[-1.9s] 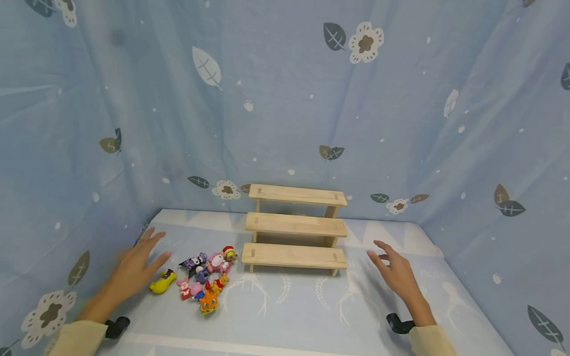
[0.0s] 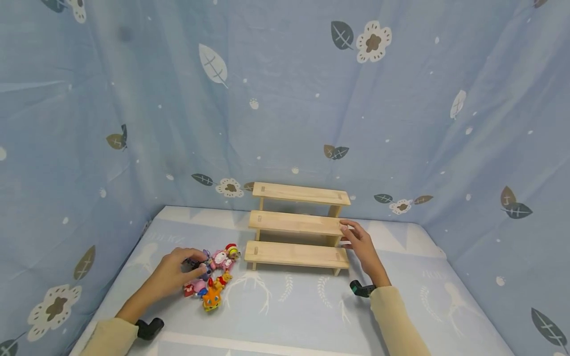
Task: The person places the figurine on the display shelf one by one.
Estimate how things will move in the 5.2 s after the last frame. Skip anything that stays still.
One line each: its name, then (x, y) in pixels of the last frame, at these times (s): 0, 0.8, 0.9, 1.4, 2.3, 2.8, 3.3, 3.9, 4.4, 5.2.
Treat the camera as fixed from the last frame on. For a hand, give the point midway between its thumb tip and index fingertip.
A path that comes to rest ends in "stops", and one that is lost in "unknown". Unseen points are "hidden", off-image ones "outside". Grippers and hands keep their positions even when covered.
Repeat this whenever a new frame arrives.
orange and yellow animal figurine: (211, 300) (211, 300) (211, 300) (211, 300) (214, 317) (219, 310) (220, 285) (219, 265) (224, 265) (221, 250)
left hand: (204, 266) (211, 287) (212, 289) (212, 302) (215, 319) (220, 308) (216, 282) (217, 255) (219, 258) (220, 248)

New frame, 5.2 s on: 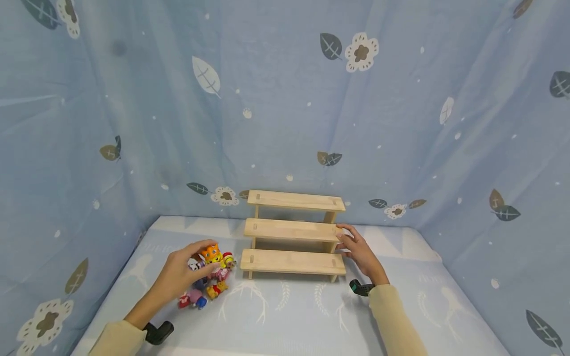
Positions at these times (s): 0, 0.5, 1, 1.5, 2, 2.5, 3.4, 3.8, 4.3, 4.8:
orange and yellow animal figurine: (213, 257) (215, 253) (216, 244) (218, 236) (227, 228) (247, 213) (300, 201) (315, 199) (324, 199) (325, 197)
left hand: (215, 256) (218, 251) (215, 243) (219, 235) (230, 226) (249, 213) (303, 200) (319, 199) (326, 199) (329, 198)

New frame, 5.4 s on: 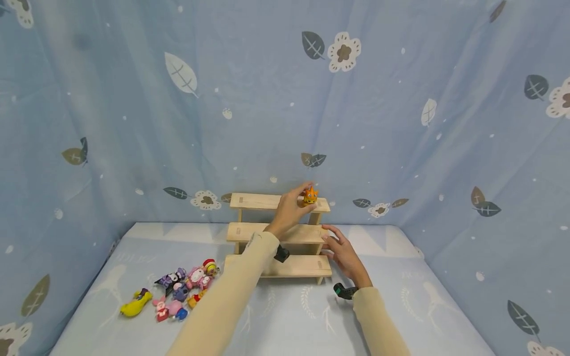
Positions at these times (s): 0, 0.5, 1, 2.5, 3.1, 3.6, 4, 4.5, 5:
left hand: (311, 194) (302, 190) (275, 203) (196, 263) (189, 282) (193, 278) (195, 278) (200, 277) (201, 277)

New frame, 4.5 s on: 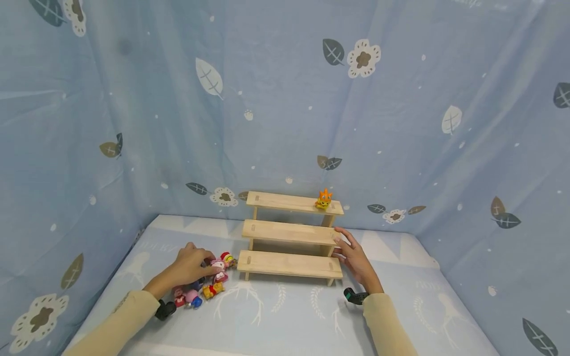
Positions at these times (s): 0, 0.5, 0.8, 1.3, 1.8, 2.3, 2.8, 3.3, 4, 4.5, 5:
pink and white bunny figurine: (218, 269) (218, 269) (219, 270) (212, 259) (214, 247) (220, 238) (223, 235) (225, 233) (232, 226) (236, 220) (247, 215)
left hand: (215, 269) (217, 269) (216, 271) (212, 259) (214, 246) (222, 238) (224, 234) (226, 231) (232, 225) (237, 219) (246, 214)

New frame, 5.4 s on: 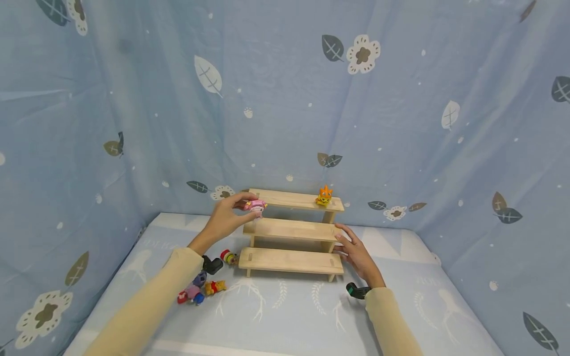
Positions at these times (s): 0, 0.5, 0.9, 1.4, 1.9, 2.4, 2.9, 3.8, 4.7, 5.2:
pink and white bunny figurine: (256, 208) (268, 201) (282, 196) (292, 193) (298, 192) stops
left hand: (255, 207) (268, 200) (280, 194) (292, 192) (298, 191) (299, 190) (287, 188) (237, 221) (229, 255) (230, 263)

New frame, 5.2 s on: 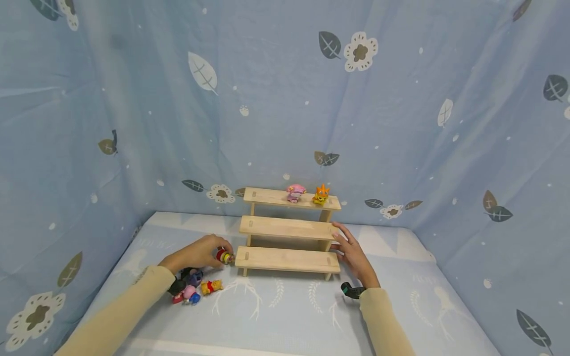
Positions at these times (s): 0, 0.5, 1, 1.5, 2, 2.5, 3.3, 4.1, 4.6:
small yellow figurine with red hat: (224, 257) (220, 257) (216, 248) (211, 248) (210, 245) (215, 235) (224, 226) (237, 211) (252, 201)
left hand: (226, 262) (222, 264) (220, 253) (213, 250) (212, 248) (218, 232) (225, 224) (238, 211) (251, 200)

